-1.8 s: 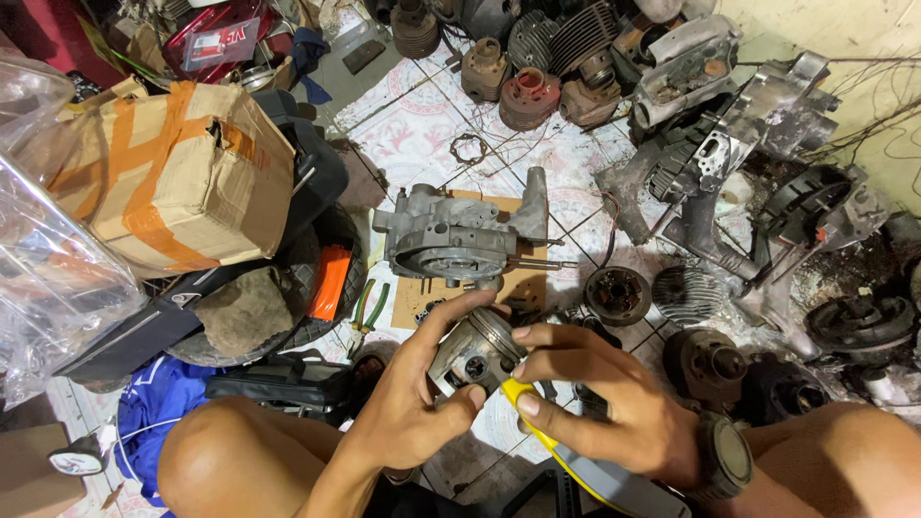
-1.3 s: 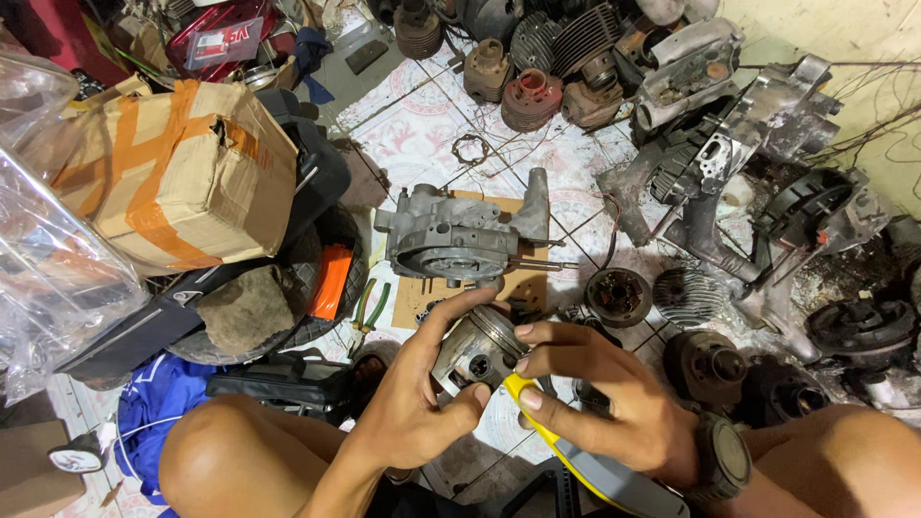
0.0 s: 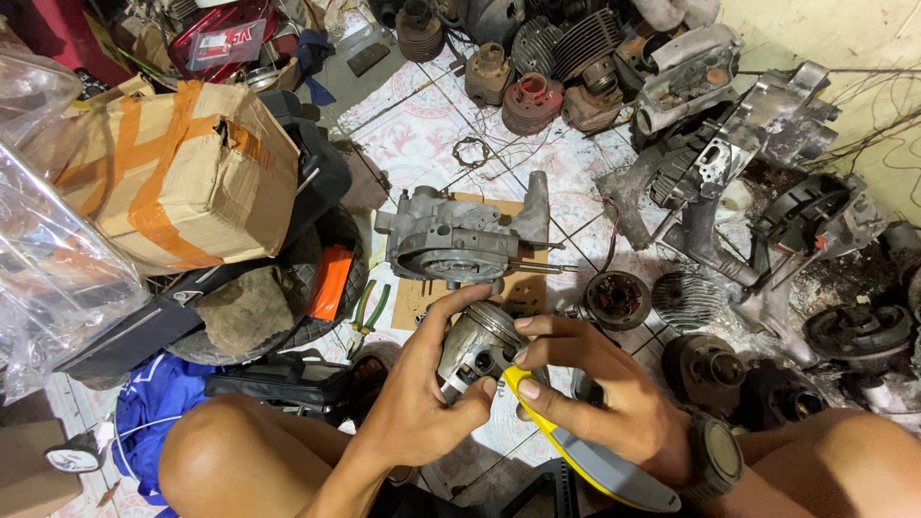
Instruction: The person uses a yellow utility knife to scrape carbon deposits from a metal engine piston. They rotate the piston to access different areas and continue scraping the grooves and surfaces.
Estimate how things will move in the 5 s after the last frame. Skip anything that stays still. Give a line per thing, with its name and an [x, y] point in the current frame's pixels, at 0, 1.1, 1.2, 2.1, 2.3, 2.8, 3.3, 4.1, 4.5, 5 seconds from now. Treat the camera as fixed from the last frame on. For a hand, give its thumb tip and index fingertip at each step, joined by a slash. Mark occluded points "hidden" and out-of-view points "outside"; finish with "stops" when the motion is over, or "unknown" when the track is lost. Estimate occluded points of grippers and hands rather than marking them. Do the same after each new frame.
metal engine piston: [479, 347] [479, 346] [480, 344] [485, 275] [485, 260] [478, 251] [475, 249] [482, 255] stops
yellow and grey utility knife: [587, 452] [579, 445] [580, 447] [588, 374] [576, 351] [552, 333] [544, 332] [613, 231] [609, 237] [608, 240]
left hand: [481, 385]/[487, 289] [483, 380]/[486, 286] [480, 380]/[486, 285] [498, 313]/[490, 217] [493, 296]/[485, 198] [486, 281]/[473, 195] [483, 281]/[468, 197] [496, 289]/[480, 196] [502, 295]/[481, 203] [503, 293]/[477, 202]
right hand: [537, 395]/[521, 363] [530, 389]/[521, 358] [529, 394]/[520, 362] [547, 319]/[532, 288] [536, 299]/[526, 266] [516, 289]/[507, 262] [511, 289]/[504, 259] [545, 240]/[541, 220] [542, 244]/[538, 222] [541, 249]/[538, 225]

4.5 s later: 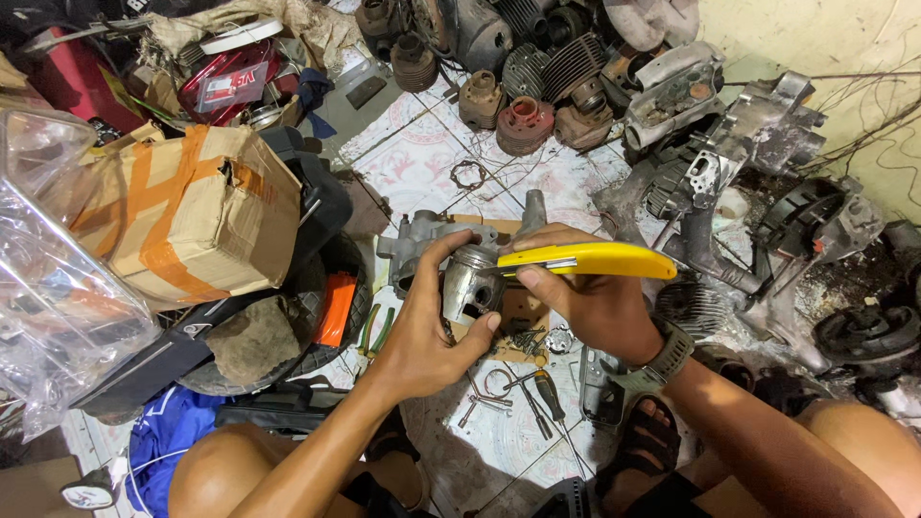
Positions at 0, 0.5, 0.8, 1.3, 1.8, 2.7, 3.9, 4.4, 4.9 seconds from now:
yellow and grey utility knife: [587, 259] [585, 262] [581, 273] [579, 277] [580, 277] [584, 285] [583, 278] [579, 281] [577, 283]
left hand: [489, 319]/[465, 232] [490, 317]/[461, 232] [491, 322]/[459, 236] [496, 324]/[453, 244] [497, 323]/[452, 243] [497, 322]/[445, 246] [492, 328]/[457, 244] stops
right hand: [524, 269]/[519, 247] [523, 273]/[519, 251] [519, 286]/[520, 263] [514, 286]/[513, 264] [516, 278]/[512, 257] [519, 285]/[520, 267] [523, 290]/[514, 267] [521, 294]/[515, 269] [517, 299]/[510, 274]

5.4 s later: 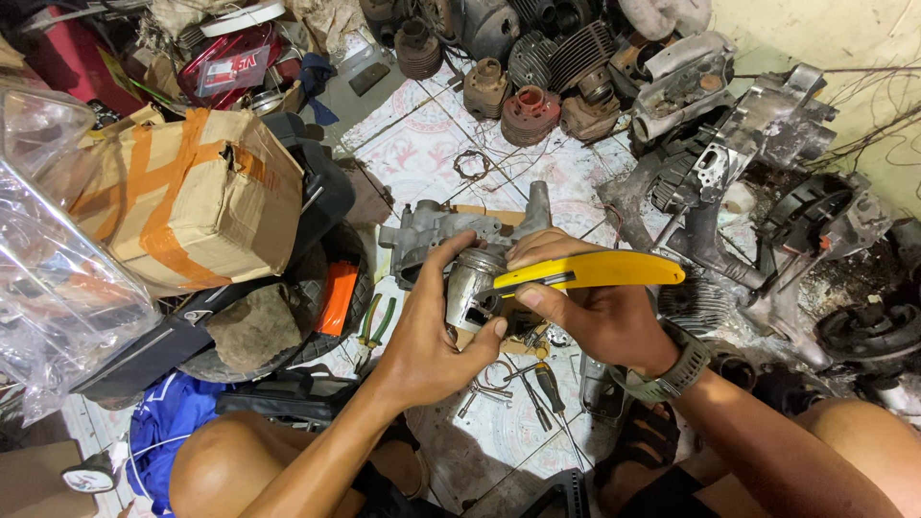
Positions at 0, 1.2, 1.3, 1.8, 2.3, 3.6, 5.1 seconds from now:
right hand: [524, 291]/[521, 264] [532, 285]/[528, 258] [532, 282]/[528, 255] [533, 280]/[529, 254] [534, 284]/[529, 260] [534, 283]/[530, 261] [542, 277]/[537, 255]

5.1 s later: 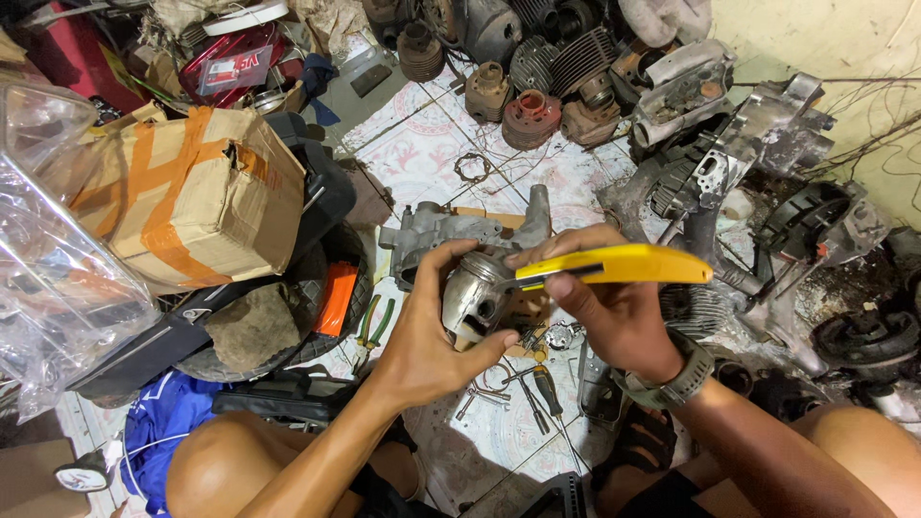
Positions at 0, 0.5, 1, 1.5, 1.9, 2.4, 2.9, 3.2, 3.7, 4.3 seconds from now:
yellow and grey utility knife: [612, 265] [599, 300] [593, 313] [599, 301] [599, 302] [592, 313] [599, 318] [564, 391] [548, 398] [547, 392]
right hand: [548, 278]/[544, 257] [525, 305]/[526, 270] [518, 315]/[525, 286] [531, 303]/[529, 280] [527, 306]/[528, 278] [521, 316]/[524, 290] [523, 307]/[528, 281] [508, 353]/[504, 334] [495, 326]/[500, 341] [494, 328]/[491, 333]

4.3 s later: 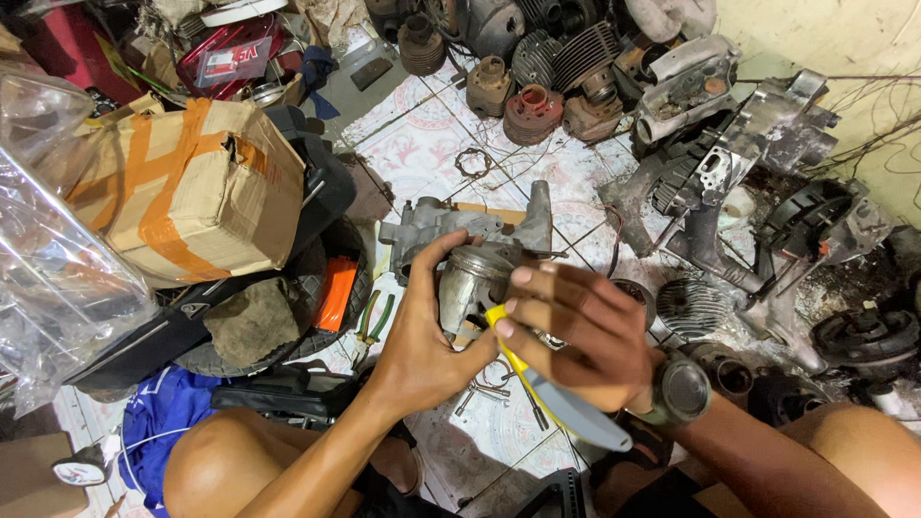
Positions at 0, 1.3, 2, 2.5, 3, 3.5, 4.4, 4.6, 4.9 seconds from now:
metal engine piston: [473, 291] [476, 292] [480, 298] [485, 299] [504, 305] [506, 306] [500, 306] stops
yellow and grey utility knife: [553, 390] [554, 392] [559, 406] [573, 410] [583, 415] [587, 423] [588, 417] [590, 428] [587, 428]
left hand: [499, 326]/[458, 232] [501, 332]/[462, 236] [505, 336]/[473, 244] [520, 334]/[482, 246] [511, 348]/[496, 254] [500, 346]/[496, 255] [495, 342]/[492, 256] stops
right hand: [499, 325]/[496, 330] [504, 331]/[501, 334] [504, 345]/[501, 345] [519, 351]/[525, 335] [548, 366]/[530, 351] [540, 375]/[533, 359] [552, 367]/[532, 352] [539, 373]/[533, 361] [539, 378]/[529, 363]

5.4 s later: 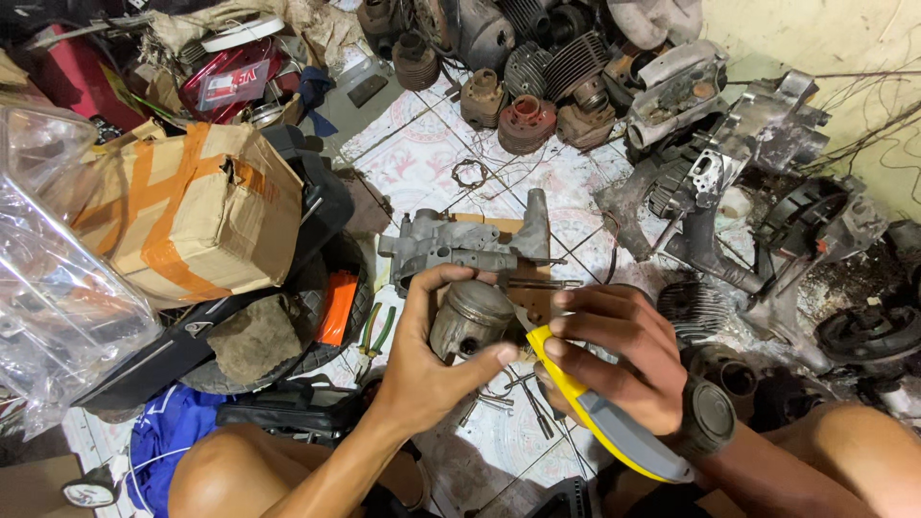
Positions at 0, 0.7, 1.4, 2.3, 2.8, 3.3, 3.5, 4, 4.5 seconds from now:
yellow and grey utility knife: [602, 414] [603, 397] [570, 423] [566, 440] [563, 443] [617, 356] [618, 323] [610, 334] [606, 340]
left hand: [511, 349]/[470, 279] [511, 364]/[474, 272] [502, 362]/[480, 275] [494, 364]/[480, 276] [454, 331]/[483, 280] [460, 315]/[488, 285] stops
right hand: [543, 371]/[551, 346] [539, 381]/[536, 336] [513, 375]/[509, 361] [517, 394]/[503, 380] [515, 400]/[506, 383] [541, 355]/[544, 315] [548, 329]/[547, 300] [541, 338]/[537, 308] [537, 348]/[534, 318]

